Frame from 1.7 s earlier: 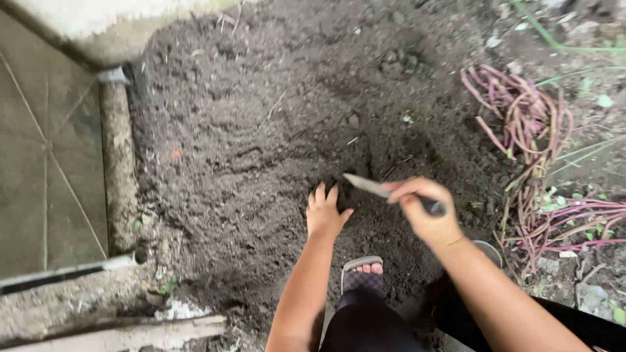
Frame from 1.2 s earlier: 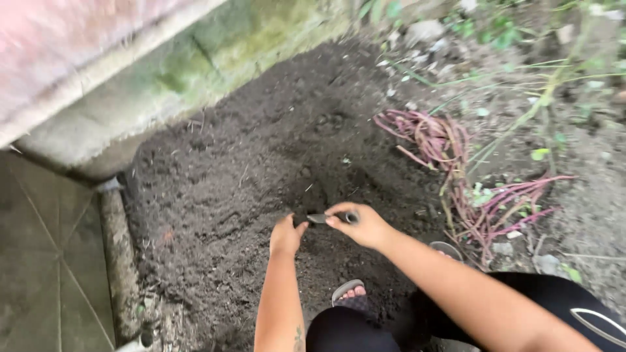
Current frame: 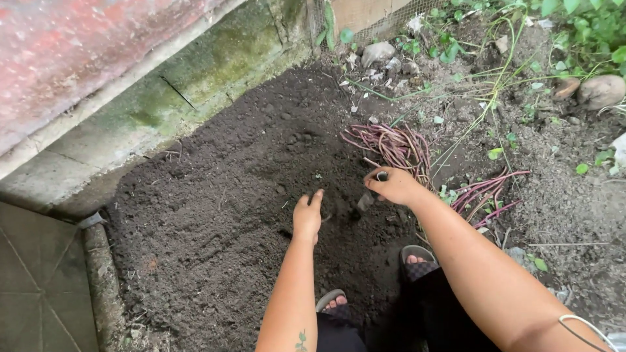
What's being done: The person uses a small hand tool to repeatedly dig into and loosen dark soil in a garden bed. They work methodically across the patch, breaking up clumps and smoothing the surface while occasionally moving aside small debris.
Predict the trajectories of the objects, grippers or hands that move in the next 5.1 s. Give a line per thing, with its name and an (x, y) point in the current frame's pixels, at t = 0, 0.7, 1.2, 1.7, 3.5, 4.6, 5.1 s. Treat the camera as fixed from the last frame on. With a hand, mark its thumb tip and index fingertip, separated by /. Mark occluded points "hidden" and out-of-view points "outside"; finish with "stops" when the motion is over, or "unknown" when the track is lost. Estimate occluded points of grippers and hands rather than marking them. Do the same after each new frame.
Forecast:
long knife with black handle: (368, 197) (372, 190) (376, 186) (372, 185) (375, 186) (438, 171) (457, 175)
left hand: (320, 192)/(308, 198) (333, 206)/(338, 204) (351, 216)/(351, 215) (322, 214)/(322, 206) (312, 175)/(317, 174) (346, 243)/(352, 232) (365, 202)/(361, 191)
right hand: (367, 183)/(367, 180) (377, 177)/(377, 175) (381, 179)/(383, 177) (380, 179)/(379, 176) (377, 180)/(376, 177) (458, 152)/(454, 156) (485, 157)/(483, 160)

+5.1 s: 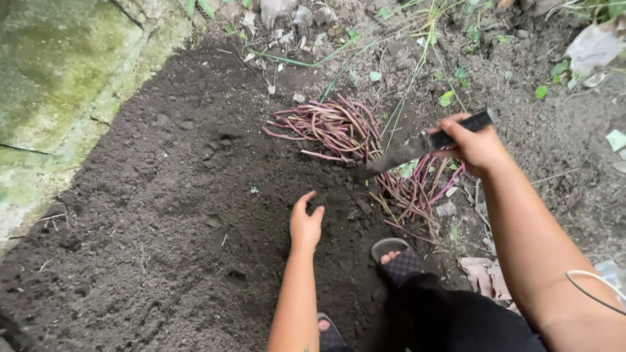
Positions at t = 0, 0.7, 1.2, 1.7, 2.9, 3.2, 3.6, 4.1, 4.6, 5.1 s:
long knife with black handle: (416, 149) (406, 149) (454, 167) (441, 193) (385, 167) (366, 176) (368, 172) (373, 174) (370, 173) (361, 185)
left hand: (320, 207)/(312, 193) (327, 239)/(303, 209) (323, 244)/(303, 213) (331, 234)/(310, 206) (303, 204)/(298, 197) (301, 206)/(296, 185) (330, 227)/(298, 198) (306, 238)/(305, 226) (300, 228)/(266, 224) (304, 227)/(293, 219)
right hand: (443, 120)/(441, 122) (434, 123)/(430, 128) (486, 139)/(482, 146) (472, 175)/(464, 180) (404, 150)/(400, 157) (379, 167)/(378, 173) (380, 156)/(378, 161) (387, 153)/(385, 162) (379, 164)/(378, 174) (370, 170)/(370, 179)

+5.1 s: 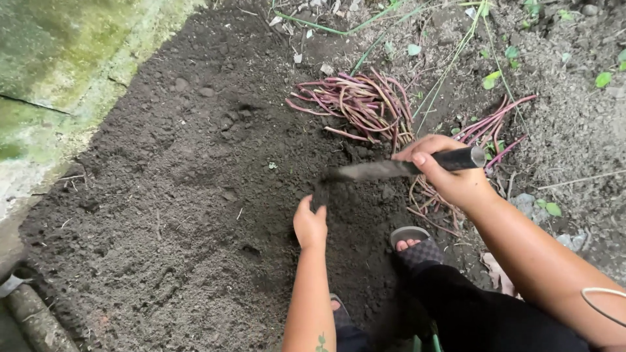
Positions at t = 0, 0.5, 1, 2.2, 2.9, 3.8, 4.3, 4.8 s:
long knife with black handle: (396, 168) (371, 174) (372, 183) (392, 168) (393, 158) (383, 180) (360, 181) (312, 247)
left hand: (323, 206)/(311, 197) (294, 184)/(286, 193) (296, 198)/(292, 193) (325, 206)/(296, 188) (335, 216)/(302, 194) (299, 211)/(278, 201) (310, 210)/(299, 194) (250, 251)/(238, 230)
right hand: (409, 153)/(407, 163) (378, 183)/(380, 191) (372, 187)/(375, 196) (403, 166)/(402, 164) (399, 182)/(397, 180) (406, 151)/(404, 161) (369, 165)/(372, 167) (295, 258)/(308, 222)

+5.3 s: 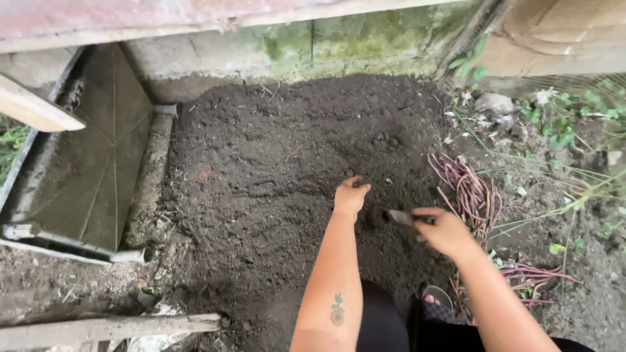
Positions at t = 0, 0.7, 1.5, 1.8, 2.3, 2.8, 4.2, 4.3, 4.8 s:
long knife with black handle: (405, 218) (395, 215) (388, 249) (378, 226) (382, 223) (368, 237) (336, 254) (333, 245) (353, 211)
left hand: (370, 186)/(361, 180) (329, 227)/(315, 216) (342, 217)/(315, 212) (330, 208)/(319, 206) (305, 197)/(289, 193) (326, 197)/(303, 200) (293, 220)/(281, 232) (288, 220)/(272, 236) (263, 232)/(248, 234)
right hand: (416, 223)/(415, 212) (409, 230)/(401, 218) (395, 263)/(410, 275) (393, 243)/(403, 258) (392, 241)/(399, 249) (379, 253)/(387, 256) (346, 267)/(353, 269) (347, 258)/(352, 262) (364, 230)/(368, 230)

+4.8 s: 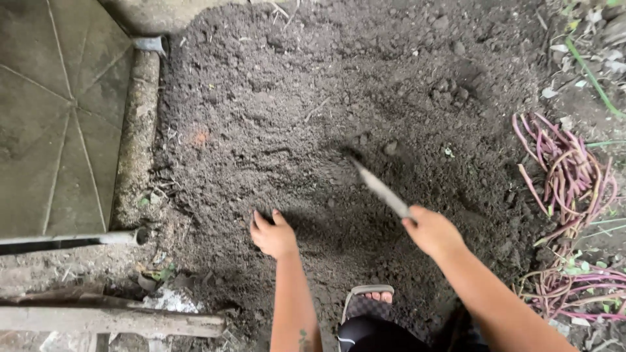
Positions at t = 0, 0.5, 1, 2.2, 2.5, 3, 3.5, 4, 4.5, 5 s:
long knife with black handle: (389, 198) (368, 232) (416, 199) (403, 214) (433, 213) (422, 229) (420, 232) (418, 231) (418, 231) (429, 228)
left hand: (274, 212)/(256, 212) (292, 205)/(281, 211) (332, 189)/(323, 174) (293, 199)/(268, 185) (367, 199)/(365, 186) (320, 199)/(320, 193) (353, 192)/(347, 187) (270, 196)/(271, 184) (341, 211)/(335, 208) (384, 189)/(388, 168)
right hand: (403, 227)/(408, 224) (380, 251)/(384, 238) (432, 235)/(438, 230) (425, 240)/(428, 230) (450, 245)/(455, 238) (426, 248)/(424, 244) (424, 252)/(420, 247) (421, 252)/(418, 249) (421, 252)/(419, 249) (434, 249)/(430, 246)

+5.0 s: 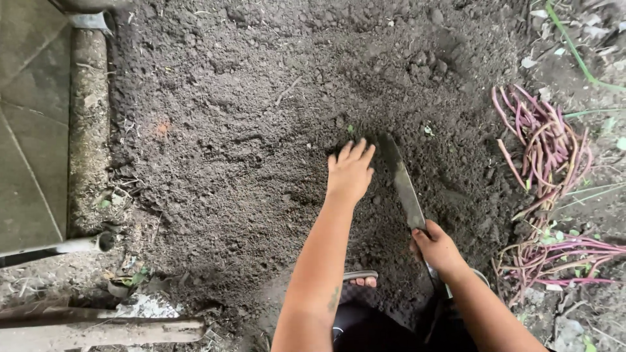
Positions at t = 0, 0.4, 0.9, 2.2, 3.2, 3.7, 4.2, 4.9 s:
left hand: (365, 173)/(368, 151) (320, 184)/(319, 176) (369, 201)/(367, 194) (310, 143)/(307, 143) (285, 206)/(282, 207) (293, 193)/(290, 190) (322, 195)/(318, 191) (336, 191)/(332, 187)

